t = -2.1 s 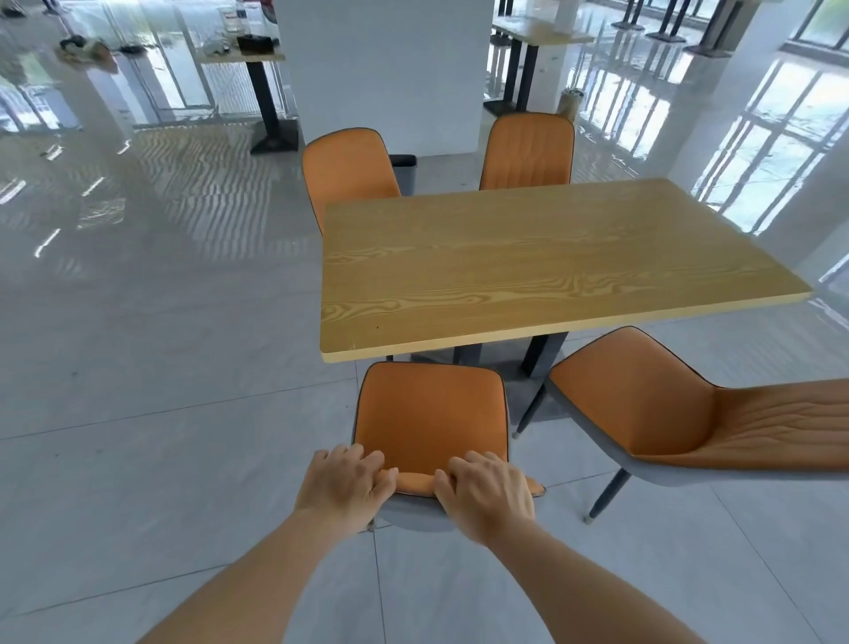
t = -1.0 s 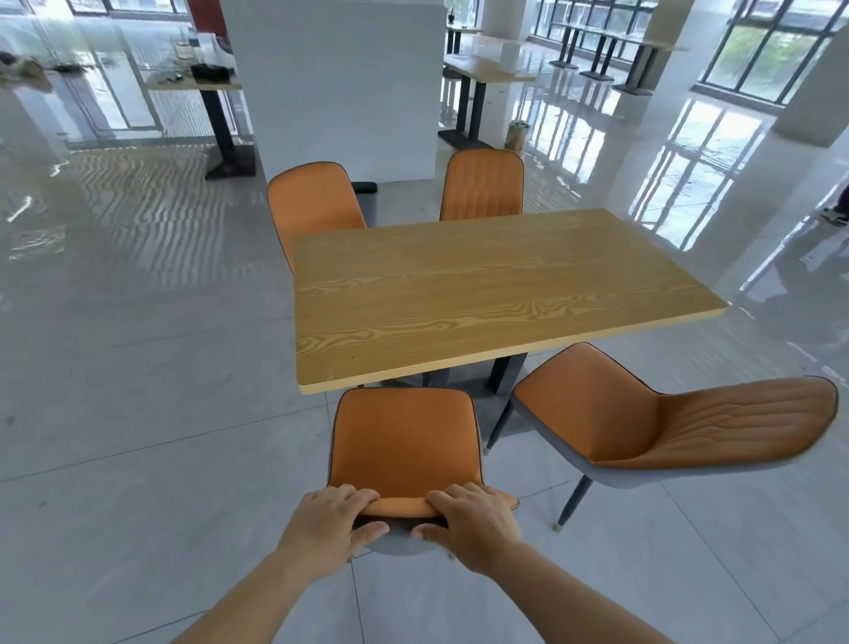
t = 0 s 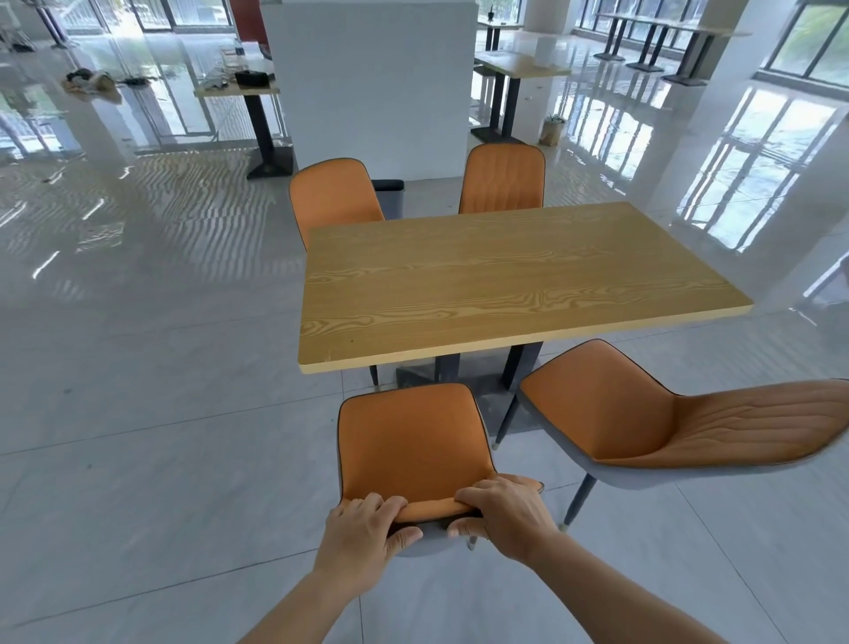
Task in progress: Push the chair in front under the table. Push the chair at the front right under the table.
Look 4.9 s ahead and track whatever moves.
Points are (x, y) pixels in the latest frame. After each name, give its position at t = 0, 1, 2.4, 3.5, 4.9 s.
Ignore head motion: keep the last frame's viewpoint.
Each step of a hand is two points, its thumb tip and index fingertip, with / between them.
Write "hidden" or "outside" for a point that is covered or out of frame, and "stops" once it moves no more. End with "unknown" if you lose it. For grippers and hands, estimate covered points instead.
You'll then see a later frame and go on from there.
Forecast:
orange chair with grey back: (417, 459) (422, 469) (429, 472) (444, 468) (444, 468)
left hand: (418, 527)/(405, 497) (433, 550)/(413, 508) (450, 561)/(424, 525) (480, 540)/(465, 495) (848, 445)/(811, 412)
right hand: (444, 526)/(461, 505) (473, 553)/(472, 504) (491, 564)/(486, 514) (522, 513)/(524, 500) outside

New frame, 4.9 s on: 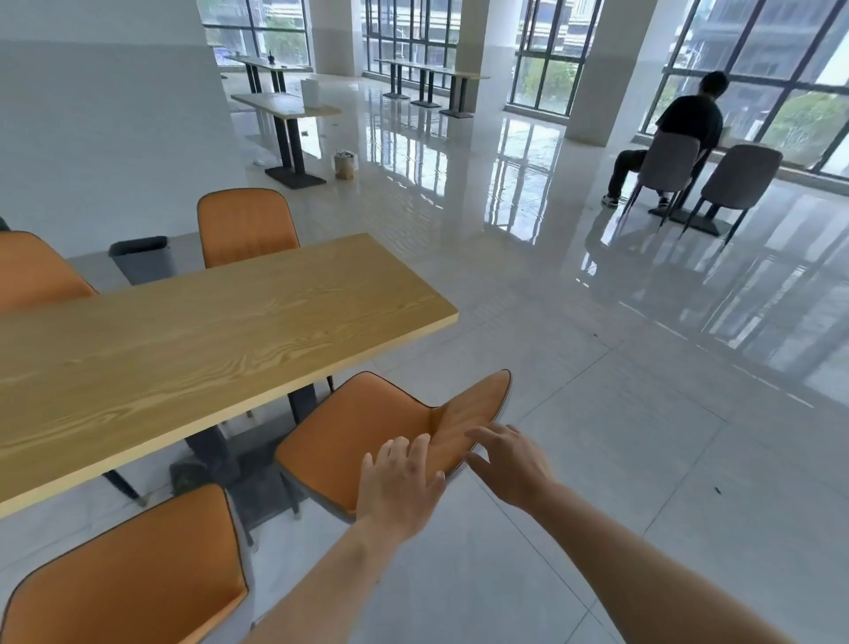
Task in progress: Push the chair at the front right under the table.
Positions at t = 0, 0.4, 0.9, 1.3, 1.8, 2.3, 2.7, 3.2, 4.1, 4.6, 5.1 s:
orange chair with grey back: (385, 432) (394, 437) (398, 443) (392, 447) (372, 463) (379, 466) (384, 474) (392, 481) (397, 475) stops
left hand: (439, 464)/(423, 434) (478, 431)/(461, 412) (500, 413)/(464, 408) (497, 423)/(464, 417) (457, 471)/(428, 457) (450, 484)/(411, 478) (454, 504)/(417, 495) (463, 520)/(429, 509) (472, 509)/(437, 503) (475, 501)/(437, 498) (454, 484)/(440, 520)
right hand: (464, 451)/(462, 433) (493, 403)/(492, 400) (491, 395)/(483, 397) (481, 402)/(483, 411) (456, 443)/(460, 454) (453, 449)/(470, 467) (459, 468)/(477, 491) (473, 474)/(495, 494) (481, 465)/(498, 488) (481, 471)/(483, 480) (481, 463)/(491, 478)

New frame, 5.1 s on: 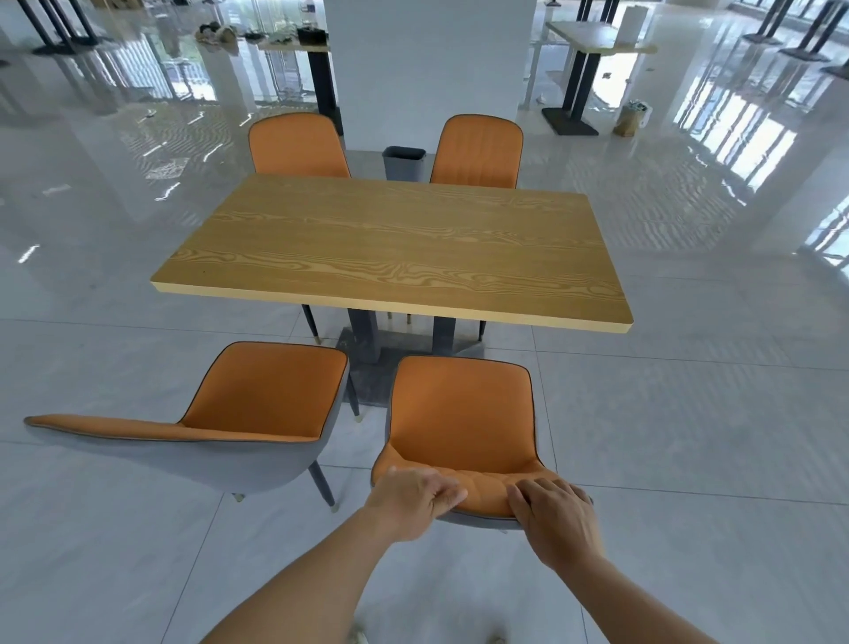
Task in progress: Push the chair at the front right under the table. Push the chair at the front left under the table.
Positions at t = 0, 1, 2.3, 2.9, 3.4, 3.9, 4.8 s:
orange chair with grey back: (463, 436) (468, 443) (469, 443) (482, 436) stops
left hand: (466, 482)/(435, 503) (460, 489)/(446, 509) (461, 486)/(449, 498) (471, 469)/(466, 438) (588, 418)/(565, 382) (646, 333)/(625, 305) (703, 233)/(681, 221)
right hand: (516, 487)/(524, 511) (519, 490)/(534, 520) (519, 495)/(534, 520) (553, 484)/(557, 481) (668, 423)/(660, 398) (719, 347)/(710, 331) (753, 227)/(745, 224)

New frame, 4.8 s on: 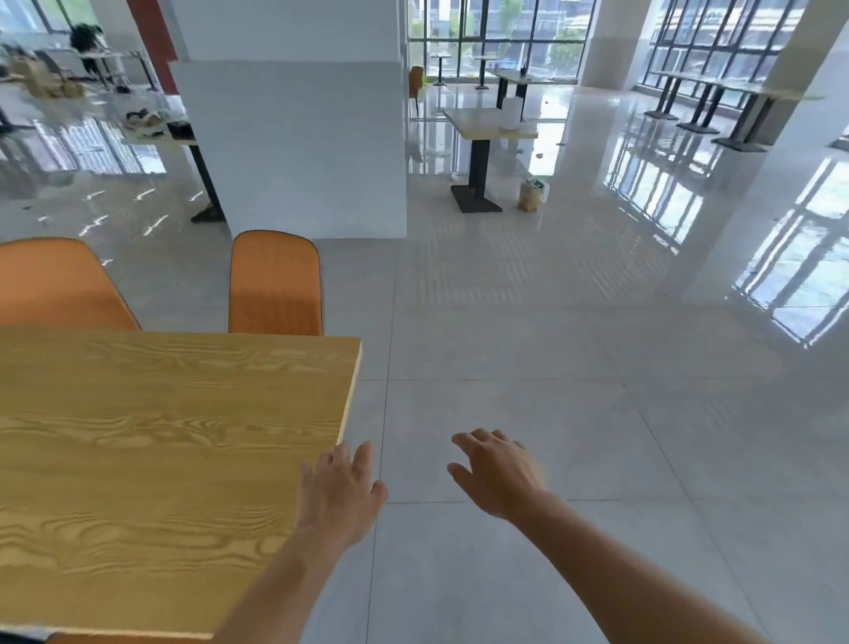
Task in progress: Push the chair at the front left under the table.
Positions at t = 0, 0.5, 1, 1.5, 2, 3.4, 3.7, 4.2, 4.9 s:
orange chair with grey back: (276, 285) (276, 285) (276, 285) (276, 285) (276, 285) (264, 283) (262, 308) (261, 308) (267, 303)
left hand: (379, 475)/(365, 443) (406, 366)/(390, 348) (394, 286)/(383, 281) (385, 246)/(369, 243) (334, 221)/(319, 221) (267, 230)/(262, 243) (280, 257)/(279, 263) (278, 242)/(289, 251) (279, 237)/(288, 244)
right hand: (452, 461)/(457, 444) (455, 353)/(456, 345) (434, 270)/(434, 267) (416, 226)/(413, 227) (362, 207)/(358, 209) (255, 216)/(251, 222) (249, 226)/(248, 232) (254, 234)/(255, 245) (250, 235)/(252, 245)

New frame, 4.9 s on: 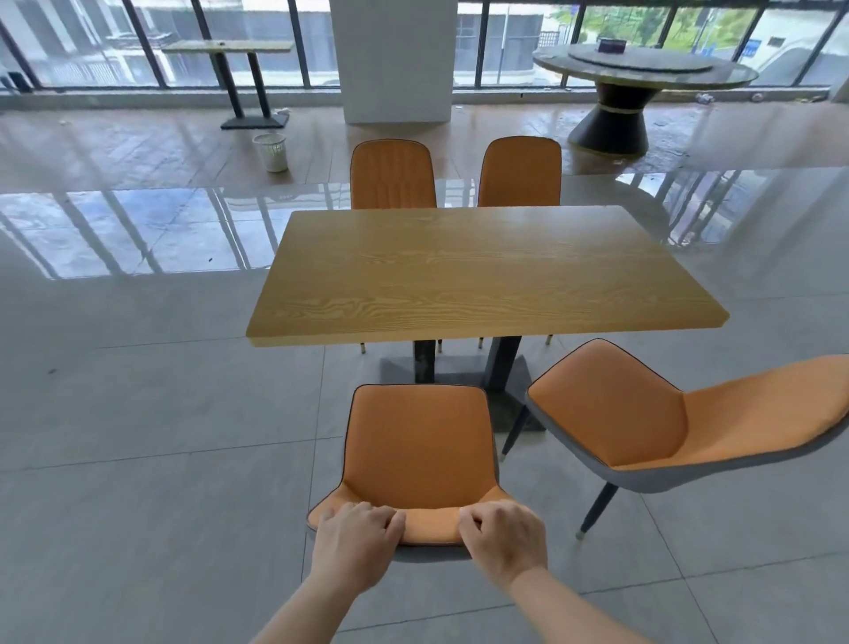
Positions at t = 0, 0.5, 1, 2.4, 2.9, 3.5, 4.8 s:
orange chair with grey back: (419, 465) (419, 473) (414, 469) (407, 478) stops
left hand: (394, 507)/(386, 536) (404, 526)/(391, 559) (385, 524)/(369, 556) (370, 539)/(367, 555) (369, 538)/(364, 553) (368, 531)/(356, 554) (358, 530)/(342, 559)
right hand: (469, 507)/(477, 531) (481, 512)/(488, 534) (472, 515)/(482, 536) (466, 536)/(478, 561) (464, 532)/(475, 557) (461, 529)/(469, 556) (450, 523)/(460, 555)

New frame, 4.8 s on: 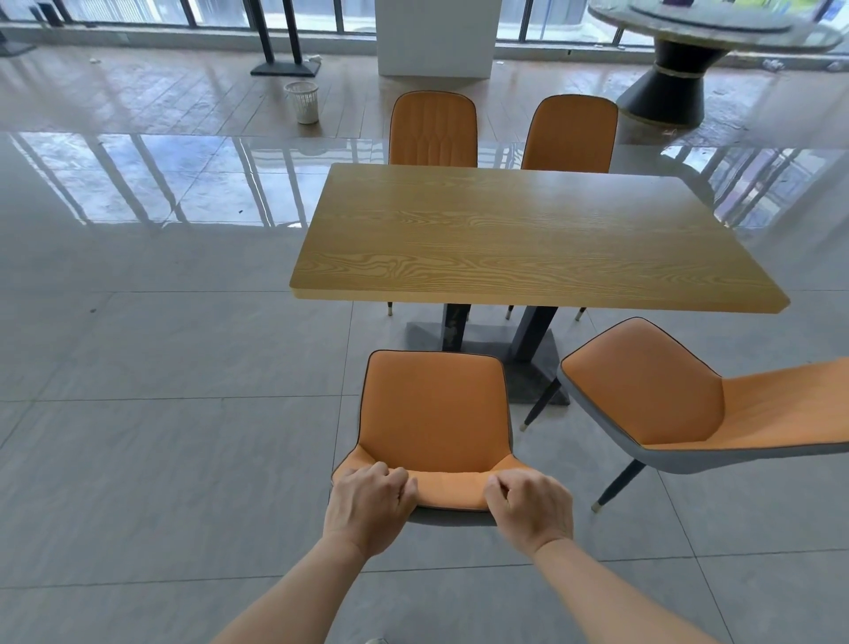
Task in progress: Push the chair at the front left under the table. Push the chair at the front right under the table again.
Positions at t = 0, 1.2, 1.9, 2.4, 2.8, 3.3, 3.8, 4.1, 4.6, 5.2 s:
orange chair with grey back: (435, 430) (432, 425) (427, 415) stops
orange chair with grey back: (683, 401) (683, 401) (683, 401) (683, 401) (683, 401) (683, 401) (668, 378) (647, 383) (631, 398) (632, 394)
left hand: (410, 476)/(392, 501) (414, 461)/(401, 469) (488, 463)/(471, 446) (626, 460)/(601, 415) (712, 427)/(691, 378) outside/(825, 372) outside outside outside outside
right hand: (499, 478)/(506, 509) (495, 460)/(497, 470) (565, 457)/(566, 440) (675, 456)/(669, 431) (746, 422)/(743, 403) outside outside outside outside outside

